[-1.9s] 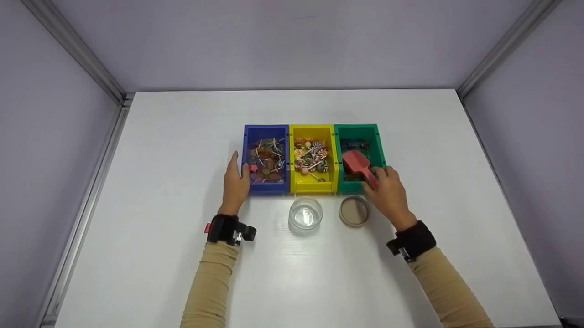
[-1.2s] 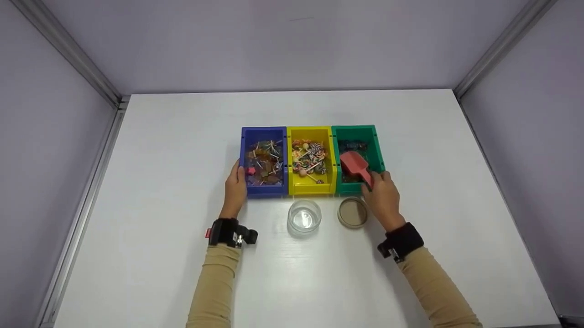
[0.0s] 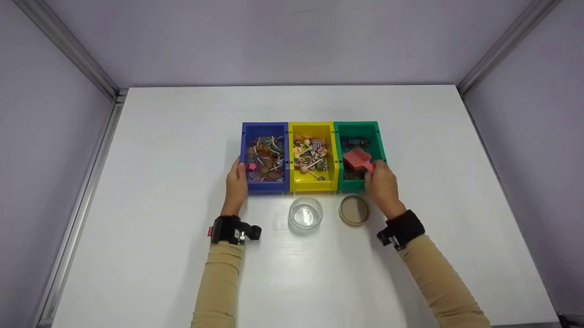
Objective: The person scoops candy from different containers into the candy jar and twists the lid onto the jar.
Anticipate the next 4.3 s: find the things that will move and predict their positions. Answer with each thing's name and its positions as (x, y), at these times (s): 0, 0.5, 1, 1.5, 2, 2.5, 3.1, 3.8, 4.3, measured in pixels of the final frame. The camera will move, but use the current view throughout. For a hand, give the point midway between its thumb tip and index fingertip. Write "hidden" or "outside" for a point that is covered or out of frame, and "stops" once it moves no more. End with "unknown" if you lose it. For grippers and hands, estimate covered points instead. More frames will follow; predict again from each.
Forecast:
pink plastic scoop: (359, 159) (363, 160) (363, 169) (364, 173) (362, 172) (360, 172) (360, 172) (355, 172) (354, 173)

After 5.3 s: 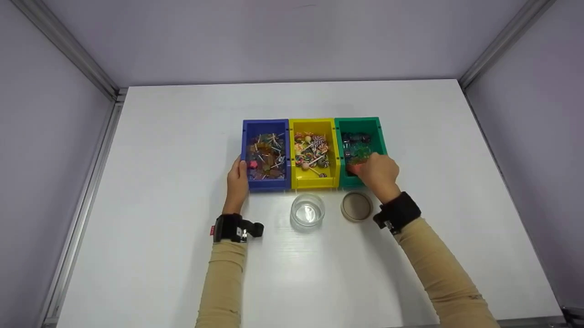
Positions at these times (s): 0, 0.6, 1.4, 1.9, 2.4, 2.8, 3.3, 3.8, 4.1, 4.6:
pink plastic scoop: (356, 168) (357, 165) (356, 162) (356, 159) (356, 158) (356, 158) (357, 158) (358, 158) stops

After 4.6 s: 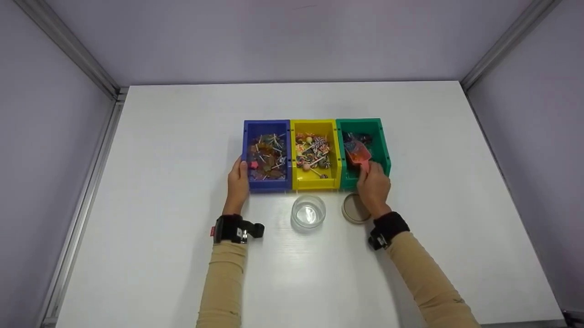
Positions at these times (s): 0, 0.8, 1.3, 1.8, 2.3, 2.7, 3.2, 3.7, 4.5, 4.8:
pink plastic scoop: (360, 155) (364, 153) (366, 154) (367, 158) (369, 163) (365, 169) (355, 178) (348, 194) (352, 207) (354, 206)
clear candy jar: (308, 212) (308, 212) (308, 212) (308, 212) (308, 212) (308, 212) (308, 212) (309, 211) (320, 206) (322, 205)
bunch of blue, green and orange candies: (357, 151) (359, 149) (361, 149) (362, 153) (363, 159) (359, 164) (348, 174) (340, 193) (342, 206) (344, 206)
right hand: (363, 163) (368, 164) (372, 164) (375, 169) (379, 176) (376, 180) (367, 188) (361, 201) (365, 211) (366, 211)

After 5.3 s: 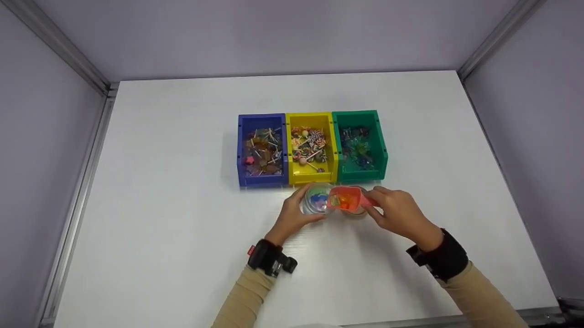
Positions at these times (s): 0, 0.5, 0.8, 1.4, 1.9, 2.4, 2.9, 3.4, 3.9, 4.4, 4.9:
pink plastic scoop: (349, 199) (348, 199) (348, 199) (351, 200) (350, 200) (356, 195) (368, 185) (376, 177) (376, 167) (374, 163) (373, 160)
left hand: (320, 197) (321, 197) (320, 197) (320, 195) (316, 194) (265, 176) (240, 159) stops
right hand: (362, 202) (362, 200) (363, 201) (366, 202) (366, 203) (373, 199) (383, 190) (391, 180) (391, 167) (388, 161) (384, 153)

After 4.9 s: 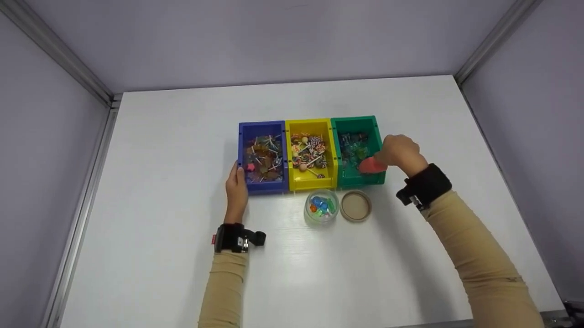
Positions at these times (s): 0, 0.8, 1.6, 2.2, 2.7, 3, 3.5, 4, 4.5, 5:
pink plastic scoop: (372, 165) (370, 166) (370, 166) (366, 167) (366, 168) (365, 168) (361, 168) (360, 163) (359, 162) (360, 158)
right hand: (382, 157) (373, 155) (369, 157) (368, 154) (369, 158) (369, 163) (368, 164) stops

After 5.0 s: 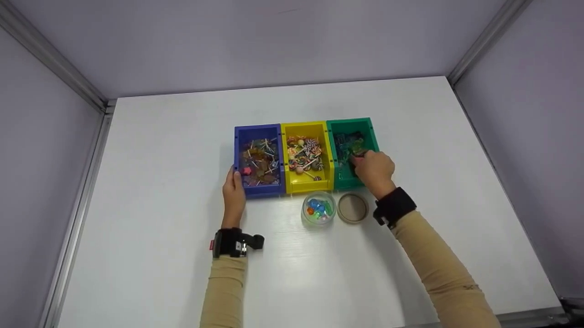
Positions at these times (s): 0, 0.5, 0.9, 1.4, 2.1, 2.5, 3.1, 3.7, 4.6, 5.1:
right hand: (360, 164) (363, 166) (364, 166) (362, 166) (361, 167) (362, 170) (365, 172) (369, 171) stops

